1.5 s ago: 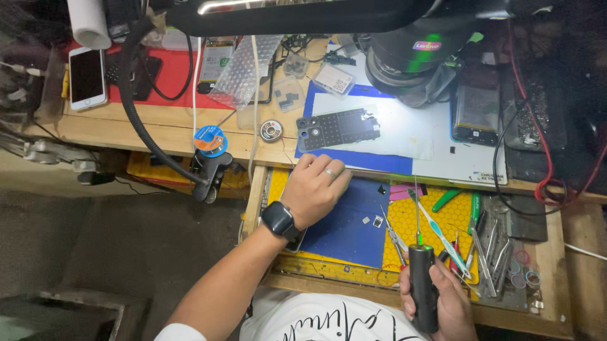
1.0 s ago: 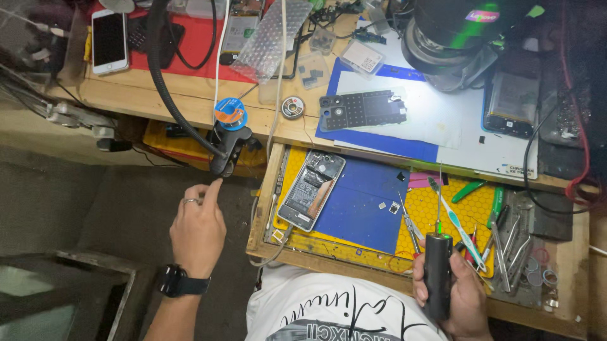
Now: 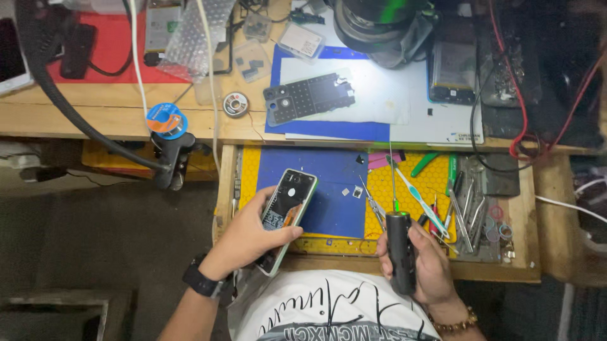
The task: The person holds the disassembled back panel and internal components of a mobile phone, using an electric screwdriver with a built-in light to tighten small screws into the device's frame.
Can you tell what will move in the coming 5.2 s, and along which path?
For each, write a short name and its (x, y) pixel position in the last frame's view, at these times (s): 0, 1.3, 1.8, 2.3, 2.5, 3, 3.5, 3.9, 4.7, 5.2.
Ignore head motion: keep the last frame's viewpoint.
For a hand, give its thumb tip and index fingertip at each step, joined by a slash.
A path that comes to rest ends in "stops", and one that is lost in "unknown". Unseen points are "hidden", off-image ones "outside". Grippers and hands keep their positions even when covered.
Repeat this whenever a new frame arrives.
smartphone with exposed internals: (285, 218) (285, 137) (273, 133) (275, 132) (270, 131) (270, 127) (278, 128) (281, 131) (288, 135) (292, 139)
black electric screwdriver with green light: (400, 251) (356, 242) (343, 213) (337, 232) (352, 245) (374, 247) (346, 208) (347, 190) (354, 182) (364, 179)
left hand: (297, 234)/(283, 190) (256, 112)/(304, 101) (239, 113)/(292, 100) (240, 113)/(296, 100) (238, 113)/(290, 97) (242, 114)/(290, 97) (249, 112)/(300, 98) (250, 112)/(302, 99) (256, 114)/(308, 103) (261, 115)/(314, 107)
right hand: (417, 227)/(390, 226) (362, 224)/(338, 216) (345, 198)/(330, 195) (332, 223)/(319, 215) (349, 236)/(333, 222) (377, 233)/(359, 223) (346, 190)/(331, 186) (349, 169)/(334, 172) (351, 167)/(338, 160) (356, 170)/(348, 155)

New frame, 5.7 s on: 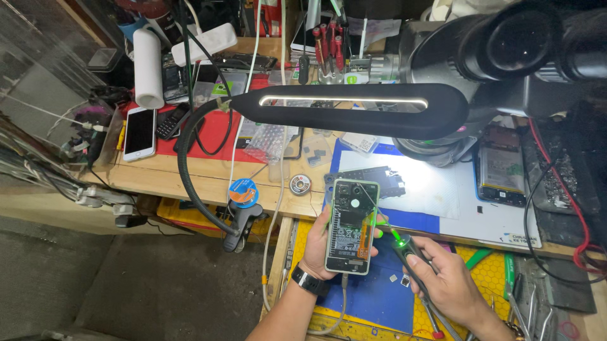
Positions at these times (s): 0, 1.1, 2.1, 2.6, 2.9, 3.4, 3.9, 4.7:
black electric screwdriver with green light: (416, 270) (416, 270) (460, 248) (460, 239) (459, 240) (459, 238) (448, 261) (394, 300)
left hand: (325, 202)/(369, 200) (327, 202)/(371, 201) (338, 203)/(378, 206) (337, 204)/(377, 205) (337, 203)/(378, 206) (337, 203)/(378, 206) (335, 204)/(376, 206) (333, 207)/(376, 208)
right hand: (409, 259)/(400, 243) (407, 260)/(398, 245) (444, 250)/(440, 230) (438, 242)/(438, 217) (436, 243)/(436, 219) (437, 240)/(437, 217) (434, 260)/(429, 240) (388, 290)/(380, 278)

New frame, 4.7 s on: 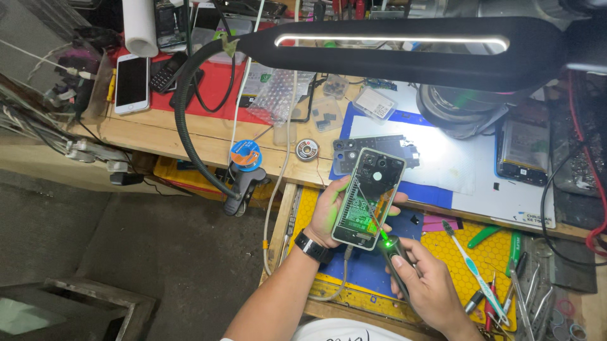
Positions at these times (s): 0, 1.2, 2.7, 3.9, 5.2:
black electric screwdriver with green light: (401, 269) (398, 274) (387, 289) (386, 284) (386, 281)
right hand: (395, 260)/(387, 248) (390, 264)/(383, 254) (382, 275)/(373, 269) (381, 272)/(374, 263) (381, 267)/(374, 261)

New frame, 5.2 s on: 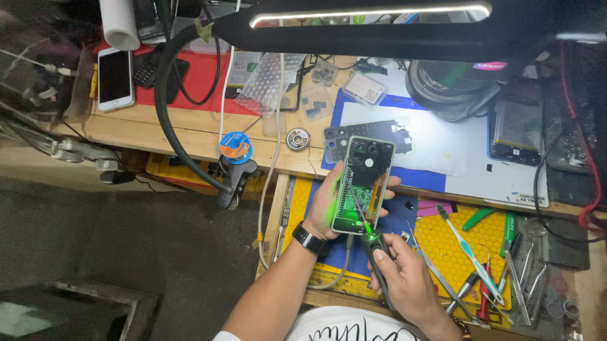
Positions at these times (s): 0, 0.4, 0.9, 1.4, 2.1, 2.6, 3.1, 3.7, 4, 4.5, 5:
black electric screwdriver with green light: (382, 267) (383, 265) (382, 265) (382, 266) (381, 264) (382, 264) (382, 263) (387, 273) (386, 272) (385, 271) (390, 277)
right hand: (377, 254)/(370, 248) (378, 251)/(371, 248) (377, 251)/(371, 247) (377, 251)/(370, 246) (376, 251)/(369, 245) (376, 251)/(369, 247) (375, 249)/(369, 246) (377, 260)/(371, 256) (378, 259)/(372, 255) (377, 259)/(372, 256) (381, 268)/(375, 261)

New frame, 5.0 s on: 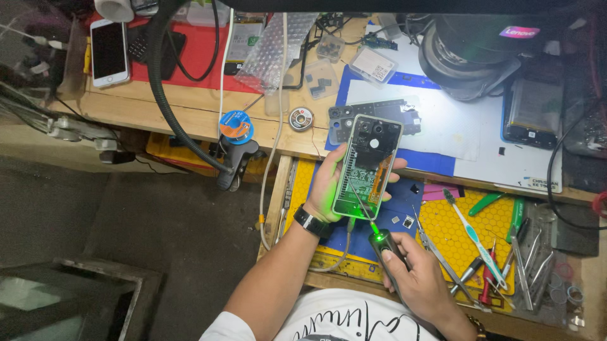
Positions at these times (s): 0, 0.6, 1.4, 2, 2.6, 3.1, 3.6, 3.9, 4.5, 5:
smartphone with exposed internals: (367, 168) (368, 167) (368, 165) (368, 166) (349, 157) (336, 153) stops
black electric screwdriver with green light: (395, 262) (398, 268) (404, 274) (403, 266) (392, 271) (407, 274) (414, 282) (414, 278) (411, 274) (411, 273)
left hand: (342, 141)/(390, 144) (344, 141)/(391, 144) (343, 141)/(389, 143) (344, 142)/(390, 143) (313, 143)/(365, 129) (299, 143)/(349, 124) stops
right hand: (385, 253)/(380, 246) (386, 260)/(382, 252) (389, 268)/(384, 257) (390, 259)/(385, 252) (382, 264)/(375, 255) (404, 265)/(394, 250) (410, 271)/(400, 260) (409, 268)/(399, 256) (405, 264)/(397, 253) (404, 265)/(398, 252)

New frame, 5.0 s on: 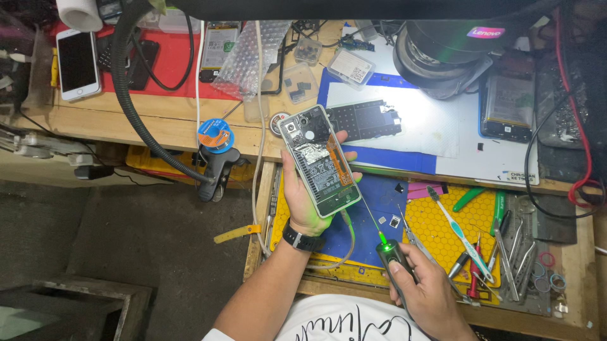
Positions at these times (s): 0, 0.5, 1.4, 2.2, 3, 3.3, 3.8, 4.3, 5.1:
black electric screwdriver with green light: (399, 273) (396, 266) (390, 262) (388, 257) (385, 251) (386, 252) (388, 258) (385, 254) (384, 248)
right hand: (392, 266)/(386, 252) (386, 259)/(380, 247) (381, 254)/(375, 243) (378, 247)/(374, 240) (375, 242)/(370, 235) (375, 242)/(370, 235) (380, 249)/(373, 239) (377, 246)/(371, 238) (375, 237)/(369, 230)

